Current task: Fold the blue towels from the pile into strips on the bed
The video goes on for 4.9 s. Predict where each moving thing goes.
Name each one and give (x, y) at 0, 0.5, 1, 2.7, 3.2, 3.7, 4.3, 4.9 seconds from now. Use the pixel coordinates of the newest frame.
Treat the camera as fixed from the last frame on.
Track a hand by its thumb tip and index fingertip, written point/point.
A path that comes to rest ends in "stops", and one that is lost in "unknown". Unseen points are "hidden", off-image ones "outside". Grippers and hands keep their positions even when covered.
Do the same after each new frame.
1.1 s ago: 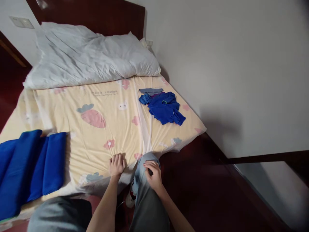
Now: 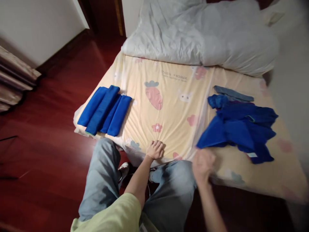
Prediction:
blue towel with white tag: (232, 134) (183, 144) (162, 165) (132, 178) (106, 174) (119, 215) (180, 202) (181, 202)
right hand: (199, 152)/(198, 147) (170, 161)/(166, 155) (129, 201)/(120, 196) (157, 178)/(155, 165) (189, 173)/(185, 162) (275, 222)/(270, 210) outside outside

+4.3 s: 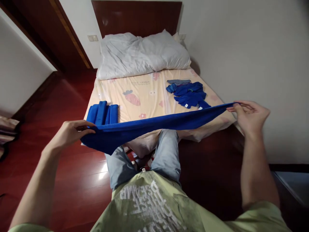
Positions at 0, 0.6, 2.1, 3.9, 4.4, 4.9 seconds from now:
blue towel with white tag: (157, 124) (158, 126) (154, 93) (152, 119) (151, 120) (154, 119)
left hand: (94, 128)/(91, 125) (93, 125)/(90, 123) (115, 102)/(116, 102) (124, 114)/(124, 112) (121, 110)/(121, 109) (121, 106)/(120, 106)
right hand: (233, 105)/(233, 103) (231, 106)/(232, 104) (203, 97)/(202, 95) (181, 105)/(180, 103) (181, 101)/(181, 101) (181, 101)/(181, 102)

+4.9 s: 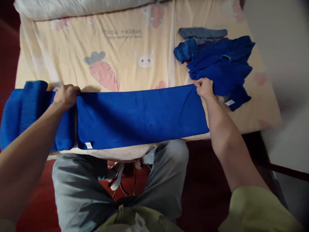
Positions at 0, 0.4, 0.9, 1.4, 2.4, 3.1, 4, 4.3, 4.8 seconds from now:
left hand: (80, 93)/(80, 92) (93, 94)/(89, 90) (101, 125)/(96, 115) (86, 169)/(83, 157) (74, 204)/(70, 189) (75, 203)/(70, 188) (125, 106)/(131, 104) (136, 90)/(138, 87) (141, 88)/(140, 88)
right hand: (195, 84)/(194, 85) (191, 86)/(192, 83) (192, 105)/(194, 97) (192, 130)/(197, 120) (147, 147)/(145, 148) (146, 138)/(144, 137) (145, 137)/(143, 135) (146, 138)/(144, 136) (147, 140)/(144, 137)

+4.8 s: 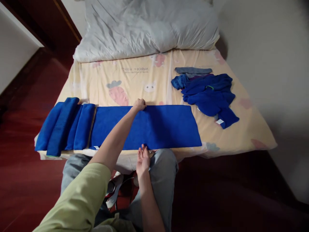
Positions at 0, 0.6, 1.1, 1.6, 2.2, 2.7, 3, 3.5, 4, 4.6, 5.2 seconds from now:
blue towel with white tag: (146, 127) (145, 127) (138, 123) (110, 107) (100, 150) (108, 91) (122, 125) (125, 128) (125, 132) (124, 135) (127, 132)
left hand: (145, 106)/(145, 106) (144, 106)/(145, 105) (130, 78)/(130, 80) unknown
right hand: (146, 148)/(144, 146) (146, 148)/(145, 147) (164, 145)/(159, 145) unknown

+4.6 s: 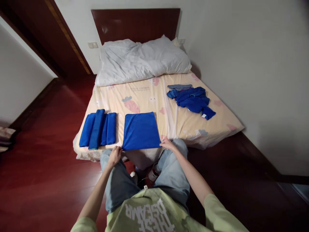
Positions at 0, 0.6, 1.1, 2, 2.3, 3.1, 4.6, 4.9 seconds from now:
blue towel with white tag: (141, 131) (142, 130) (142, 131) (142, 131) (142, 131) (143, 123) stops
left hand: (122, 149)/(122, 151) (128, 121)/(129, 119) (129, 116)/(129, 115) (128, 116)/(128, 115) (128, 114)/(128, 114) (134, 111)/(132, 109) (127, 137)/(130, 135) (126, 136)/(127, 136)
right hand: (159, 145)/(162, 147) (152, 120)/(155, 123) (152, 113)/(153, 114) (150, 114)/(150, 112) (151, 114)/(153, 112) (147, 110)/(147, 107) (161, 134)/(157, 131) unknown

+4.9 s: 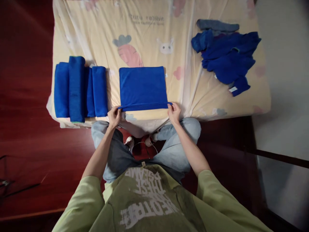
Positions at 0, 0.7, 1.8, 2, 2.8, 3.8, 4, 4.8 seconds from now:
left hand: (120, 108)/(122, 108) (121, 105)/(122, 106) (121, 105)/(121, 106) (122, 107)/(120, 102) (127, 113)/(128, 104) (118, 106)/(118, 105) stops

